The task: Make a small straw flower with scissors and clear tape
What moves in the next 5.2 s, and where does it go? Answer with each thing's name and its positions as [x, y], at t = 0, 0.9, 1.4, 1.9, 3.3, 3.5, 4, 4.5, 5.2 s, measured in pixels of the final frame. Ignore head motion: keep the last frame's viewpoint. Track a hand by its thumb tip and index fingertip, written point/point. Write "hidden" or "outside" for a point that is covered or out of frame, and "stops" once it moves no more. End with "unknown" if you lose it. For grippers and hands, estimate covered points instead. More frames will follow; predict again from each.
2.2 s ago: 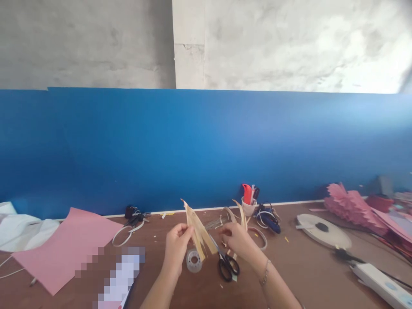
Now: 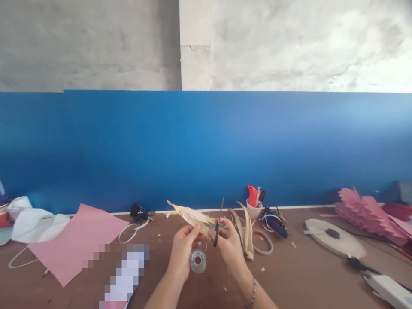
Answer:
pale dried straw husk piece: [193, 217] [185, 214] [184, 213] [183, 213] [184, 213] [185, 213] [186, 213] [187, 214] [189, 215]
black-handled scissors: [218, 223] [206, 244] [205, 244] [205, 243] [205, 244] [205, 244] [206, 245] [207, 246] [208, 247]
left hand: [202, 225]/[203, 228] [191, 221]/[191, 224] [190, 221]/[190, 224] [190, 221]/[189, 224] [190, 220]/[190, 223] stops
right hand: [208, 229]/[217, 223] [202, 251]/[201, 249] [201, 251]/[201, 249] [200, 251]/[201, 249] [200, 250]/[202, 250] [200, 250]/[202, 251] [199, 252]/[203, 252] [200, 254]/[204, 254] [201, 258]/[205, 257]

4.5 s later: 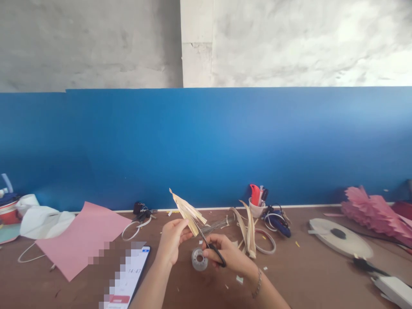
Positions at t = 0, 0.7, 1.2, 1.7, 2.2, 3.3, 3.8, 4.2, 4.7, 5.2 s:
pale dried straw husk piece: [189, 212] [191, 213] [192, 214] [194, 213] [197, 213] [204, 209] [205, 208] [206, 209] [205, 209] [193, 201]
black-handled scissors: [208, 245] [210, 246] [211, 246] [211, 244] [211, 244] [216, 240] stops
left hand: [191, 219]/[192, 222] [192, 219]/[194, 220] [191, 220]/[195, 222] [193, 223]/[192, 226] [195, 225]/[194, 228] [203, 217]/[200, 221] [207, 220]/[205, 225] [207, 221]/[204, 226] [206, 221]/[204, 227] [197, 212]/[195, 216]
right hand: [201, 252]/[205, 252] [202, 256]/[206, 255] [204, 259]/[208, 257] [204, 256]/[208, 253] [203, 253]/[206, 251] [208, 251]/[213, 247] [209, 247]/[212, 247] [211, 248]/[212, 247] stops

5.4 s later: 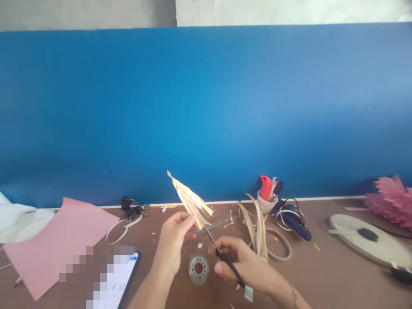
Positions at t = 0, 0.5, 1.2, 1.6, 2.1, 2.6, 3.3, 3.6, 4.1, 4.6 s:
pale dried straw husk piece: [191, 202] [198, 207] [189, 214] [191, 210] [191, 211] [191, 211] [189, 210] [193, 212] [196, 215] [198, 220]
black-handled scissors: [218, 250] [224, 256] [225, 273] [225, 270] [226, 269] [226, 268] stops
left hand: [197, 215]/[196, 220] [203, 222]/[204, 225] [197, 238]/[193, 235] [198, 236]/[195, 223] [198, 236]/[193, 223] [197, 236]/[193, 221] [197, 238]/[193, 224] [198, 237]/[194, 220] [199, 238]/[192, 216] [205, 242]/[197, 233]
right hand: [214, 267]/[213, 256] [214, 273]/[217, 261] [219, 299]/[217, 285] [221, 296]/[221, 282] [220, 292]/[219, 281] [217, 291]/[220, 278] [219, 285]/[222, 274] [219, 286]/[223, 276] [217, 279]/[220, 272] [215, 282]/[219, 272]

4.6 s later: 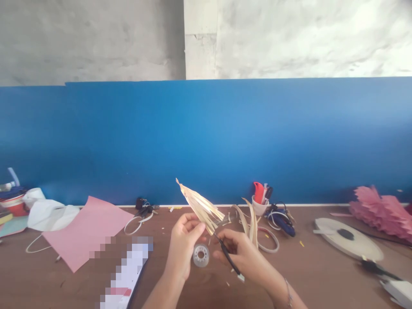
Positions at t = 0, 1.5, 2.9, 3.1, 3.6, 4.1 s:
pale dried straw husk piece: [202, 209] [200, 217] [207, 221] [206, 222] [199, 219] [194, 216]
black-handled scissors: [222, 245] [221, 245] [232, 225] [231, 224] [230, 225] [227, 246]
left hand: [207, 223]/[201, 219] [210, 229]/[204, 228] [213, 228]/[212, 231] [211, 227]/[210, 229] [202, 223]/[201, 225] [196, 220]/[196, 218]
right hand: [214, 256]/[217, 250] [213, 253]/[216, 250] [219, 229]/[226, 226] [219, 231]/[225, 224] [222, 235]/[224, 226] [231, 265]/[223, 252]

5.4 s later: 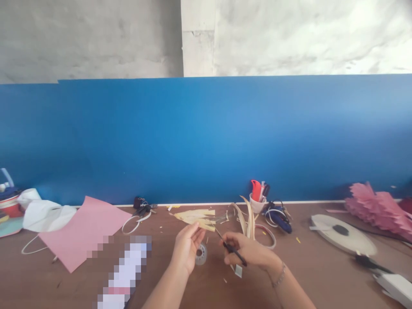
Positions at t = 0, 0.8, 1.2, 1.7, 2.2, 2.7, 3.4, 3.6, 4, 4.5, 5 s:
pale dried straw husk piece: [195, 218] [194, 217] [191, 215] [203, 218] [206, 218] [209, 217] [205, 218] [200, 215] [187, 208] [191, 210] [192, 210]
black-handled scissors: [227, 245] [229, 223] [229, 235] [227, 223] [223, 226] [221, 228] [221, 228] [225, 225] [211, 245] [212, 243] [211, 241]
left hand: [198, 224]/[198, 224] [198, 222]/[198, 221] [196, 221]/[195, 220] [208, 228]/[205, 223] [210, 231]/[208, 224] [210, 232]/[210, 231] [209, 229]/[208, 236] [206, 225]/[206, 231] [193, 216]/[194, 220] [198, 219]/[198, 223] [199, 219]/[198, 224]
right hand: [226, 262]/[222, 247] [220, 228]/[223, 221] [228, 241]/[228, 237] [216, 229]/[220, 223] [211, 235]/[216, 229] [211, 239]/[216, 233] [212, 238]/[216, 231] [214, 233]/[218, 226] [206, 254]/[205, 249] [206, 252]/[205, 248] [205, 249]/[206, 247]

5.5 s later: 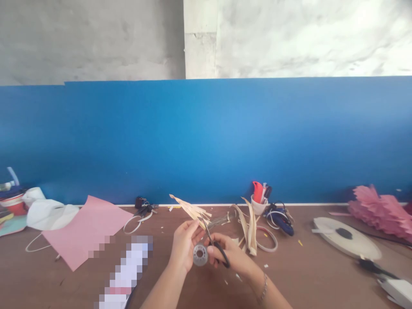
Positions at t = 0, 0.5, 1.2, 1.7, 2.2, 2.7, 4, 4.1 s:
pale dried straw husk piece: [192, 210] [192, 210] [193, 211] [194, 211] [194, 212] [195, 213] [198, 217] [198, 217]
black-handled scissors: [212, 241] [213, 241] [213, 241] [213, 241] [214, 242] [214, 243] [218, 251] [218, 251]
left hand: [200, 220]/[199, 224] [199, 221]/[199, 224] [197, 221]/[199, 222] [199, 220]/[199, 222] [199, 220]/[199, 223] [198, 221]/[198, 225] [197, 230]/[195, 233] [197, 228]/[194, 232]
right hand: [206, 248]/[207, 248] [206, 247]/[208, 248] [206, 247]/[210, 248] [207, 246]/[210, 249] [206, 249]/[210, 251] [206, 253]/[210, 252] [214, 264]/[216, 259] [214, 263]/[216, 259]

